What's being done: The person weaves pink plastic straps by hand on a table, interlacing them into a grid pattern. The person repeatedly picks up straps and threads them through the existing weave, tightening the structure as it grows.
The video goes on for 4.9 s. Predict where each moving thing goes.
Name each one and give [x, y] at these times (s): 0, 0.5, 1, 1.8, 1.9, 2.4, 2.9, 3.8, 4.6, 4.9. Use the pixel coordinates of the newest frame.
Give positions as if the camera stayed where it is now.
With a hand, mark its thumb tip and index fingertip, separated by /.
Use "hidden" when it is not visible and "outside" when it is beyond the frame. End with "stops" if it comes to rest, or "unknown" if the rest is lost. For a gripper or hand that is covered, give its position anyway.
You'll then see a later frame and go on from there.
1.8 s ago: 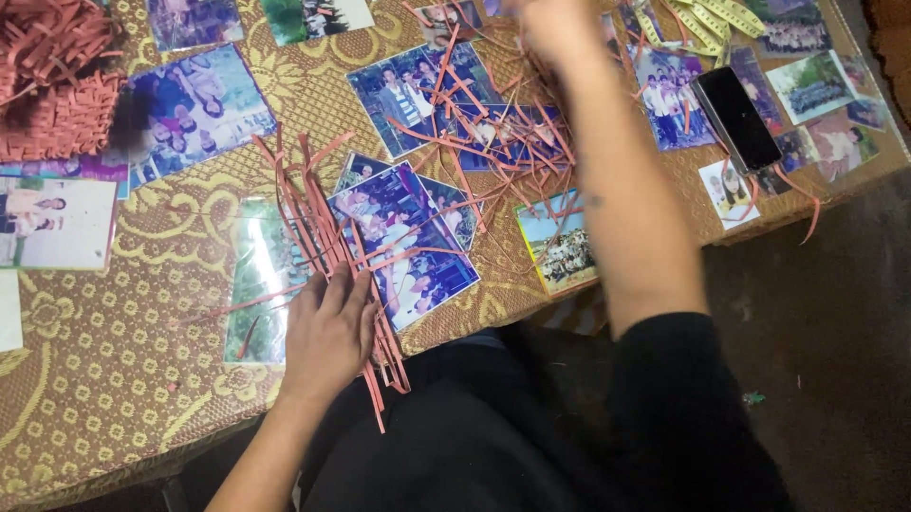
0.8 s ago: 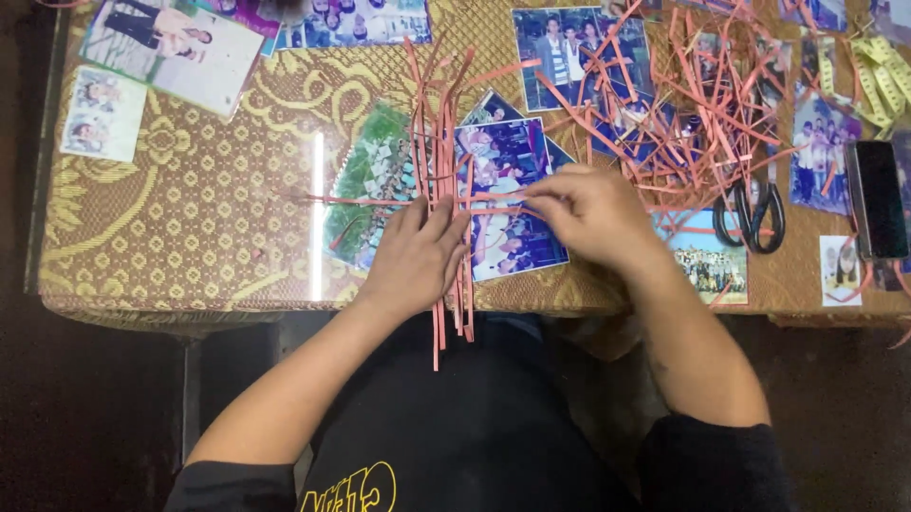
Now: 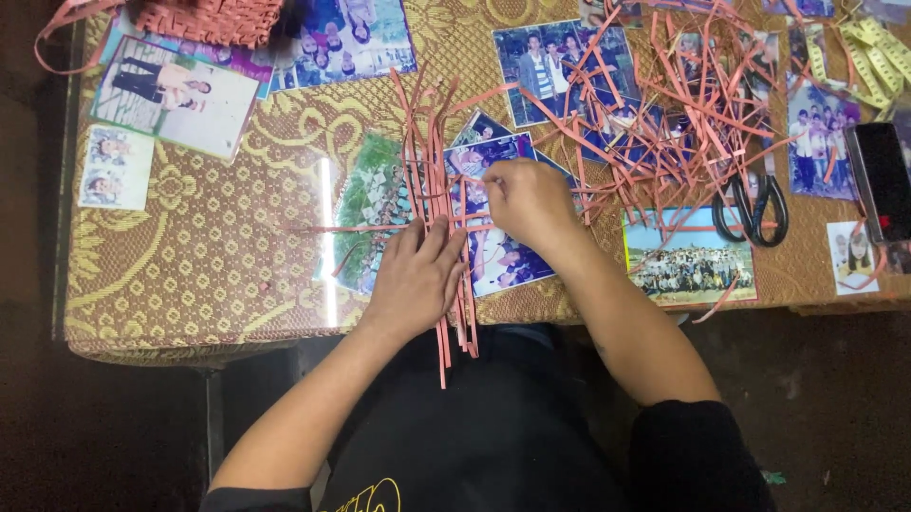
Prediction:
single pink plastic strap: [487, 181] [468, 184] [472, 174] [457, 176] [454, 174] [469, 173] [458, 183] [453, 170] [455, 179] [459, 186]
right hand: [491, 188]/[487, 189] [474, 192]/[471, 195] [475, 185]/[470, 188] [462, 181]/[461, 181] [458, 179]/[461, 181] [468, 178]/[480, 177] [459, 191]/[460, 189] [446, 182]/[449, 188] [462, 187]/[452, 185] [465, 189]/[457, 187]

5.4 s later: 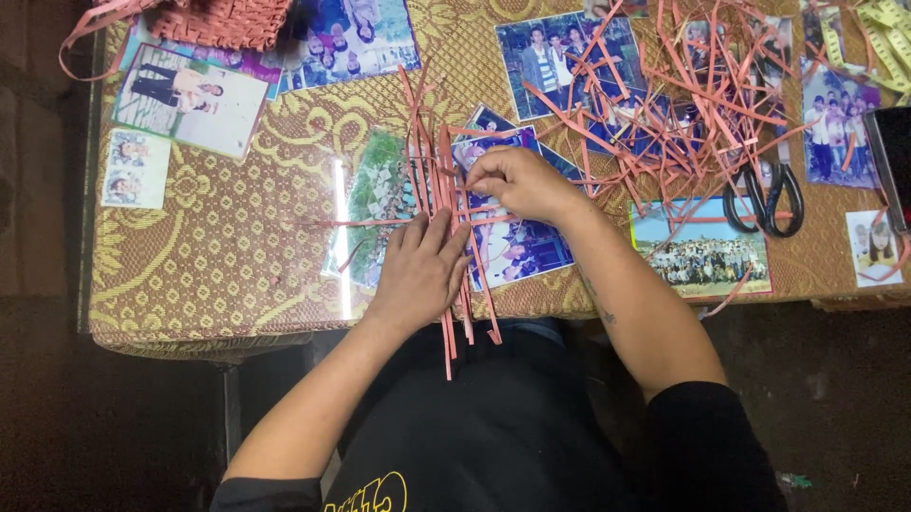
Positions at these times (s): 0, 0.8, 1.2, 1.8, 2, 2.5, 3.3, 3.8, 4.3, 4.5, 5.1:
single pink plastic strap: [467, 186] [455, 177] [455, 174] [448, 176] [444, 175] [464, 178] [453, 173] [469, 175] [470, 176] [468, 173] [462, 171]
right hand: [474, 185]/[466, 188] [460, 185]/[463, 186] [464, 189]/[467, 188] [459, 194]/[462, 191] [458, 194]/[460, 192] [470, 192]/[470, 191] [458, 177]/[456, 179] [474, 188]/[472, 176] [478, 185]/[479, 186] [476, 183]/[476, 186] [466, 178]/[464, 178]

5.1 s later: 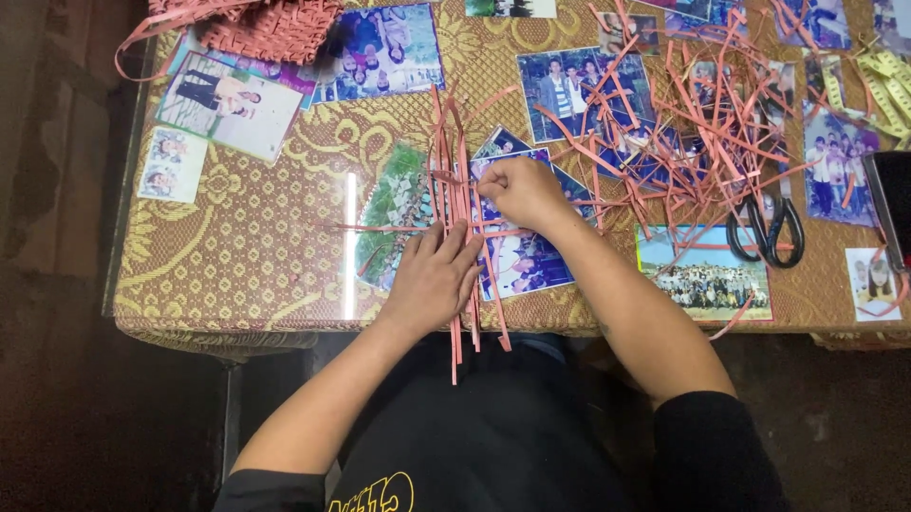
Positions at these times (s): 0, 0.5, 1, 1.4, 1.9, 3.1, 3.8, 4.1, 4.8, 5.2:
single pink plastic strap: [478, 185] [473, 186] [473, 184] [472, 184] [489, 194] [492, 187] [477, 185] [491, 194] [455, 187] [457, 208]
right hand: [482, 191]/[480, 191] [478, 190]/[477, 190] [477, 192]/[478, 185] [467, 202]/[476, 185] [497, 211]/[496, 202] [515, 202]/[514, 194] [478, 201]/[480, 184] [509, 205]/[506, 197] [476, 188]/[473, 183] [480, 208]/[480, 207]

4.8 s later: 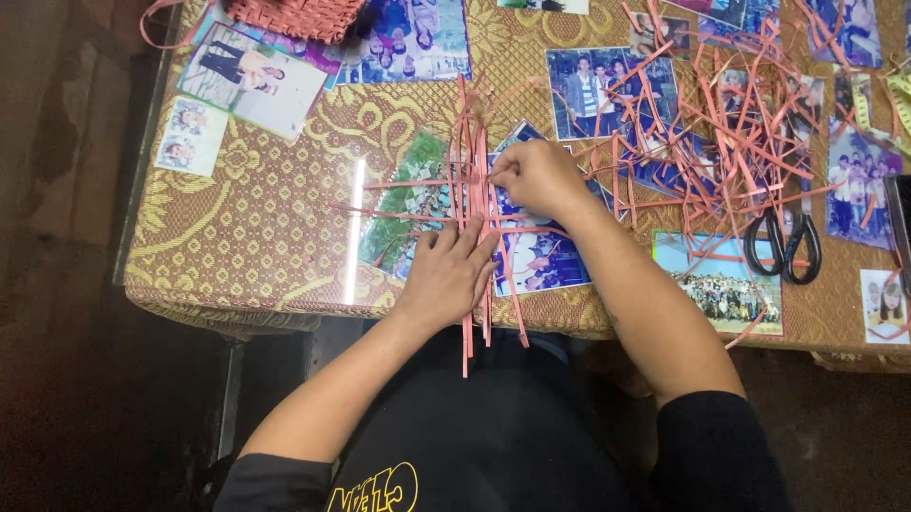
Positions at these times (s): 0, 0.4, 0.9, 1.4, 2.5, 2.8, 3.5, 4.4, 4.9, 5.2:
single pink plastic strap: [475, 179] [476, 200] [479, 202] [486, 205] [477, 203] [478, 204] [477, 204] [480, 211] stops
left hand: [495, 263]/[495, 234] [495, 264]/[496, 234] [495, 261]/[493, 233] [467, 242]/[475, 228] [466, 230]/[465, 203] [466, 230]/[464, 208] [470, 224]/[467, 209] [471, 225]/[468, 216] [463, 235]/[467, 225] [461, 235]/[466, 229]
right hand: [497, 182]/[494, 176] [500, 203]/[499, 201] [501, 205]/[501, 207] [492, 218]/[496, 208] [486, 226]/[490, 200] [486, 227]/[492, 207] [483, 218]/[488, 203] [485, 223]/[487, 216] [497, 236]/[492, 229] [499, 232]/[493, 229]

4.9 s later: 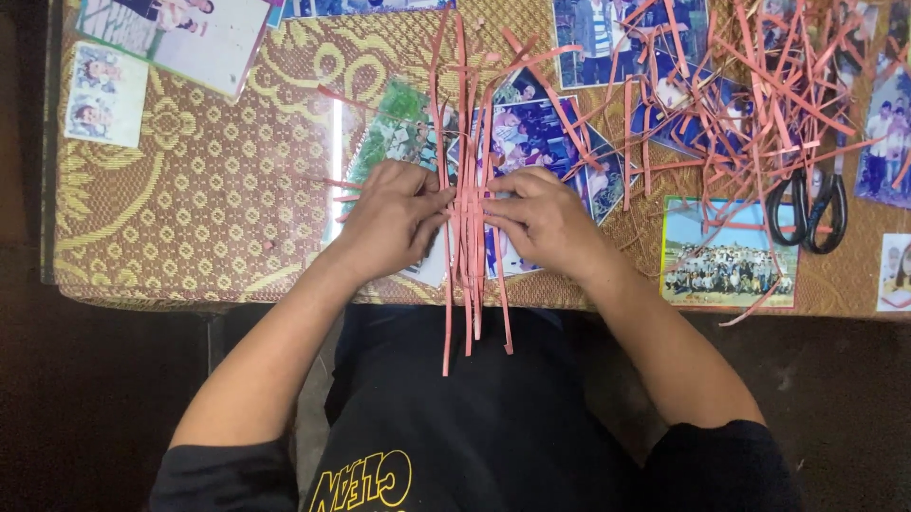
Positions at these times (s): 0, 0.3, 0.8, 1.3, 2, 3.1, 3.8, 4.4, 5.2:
left hand: [447, 214]/[452, 202] [444, 214]/[450, 206] [428, 215]/[443, 211] [441, 213]/[442, 207] [445, 209]/[450, 195] [448, 211]/[452, 183] [445, 219]/[441, 190] [443, 214]/[445, 189] [453, 223]/[445, 200]
right hand: [487, 216]/[481, 208] [489, 210]/[482, 206] [488, 207]/[481, 205] [489, 207]/[485, 205] [489, 204]/[479, 203] [486, 201]/[479, 184] stops

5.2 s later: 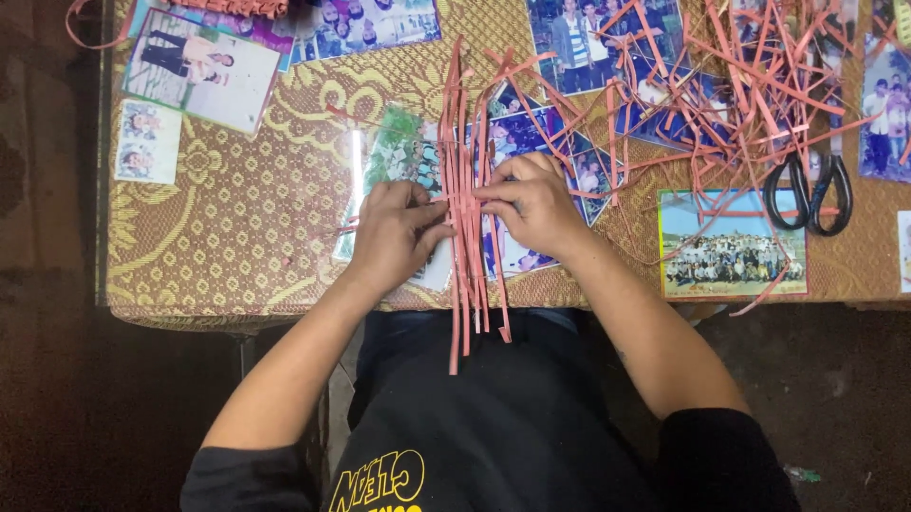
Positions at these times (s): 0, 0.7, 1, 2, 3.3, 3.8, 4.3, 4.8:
left hand: [451, 229]/[443, 208] [458, 231]/[456, 214] [468, 236]/[462, 207] [479, 250]/[471, 204] [479, 246]/[482, 210] [481, 245]/[481, 210] [481, 247]/[478, 206] [460, 235]/[463, 181]
right hand: [483, 205]/[478, 194] [484, 208]/[477, 195] [482, 216]/[482, 190] [482, 221]/[481, 187] [495, 226]/[494, 178] [493, 232]/[487, 183] [482, 247]/[477, 193] [483, 239]/[485, 202]

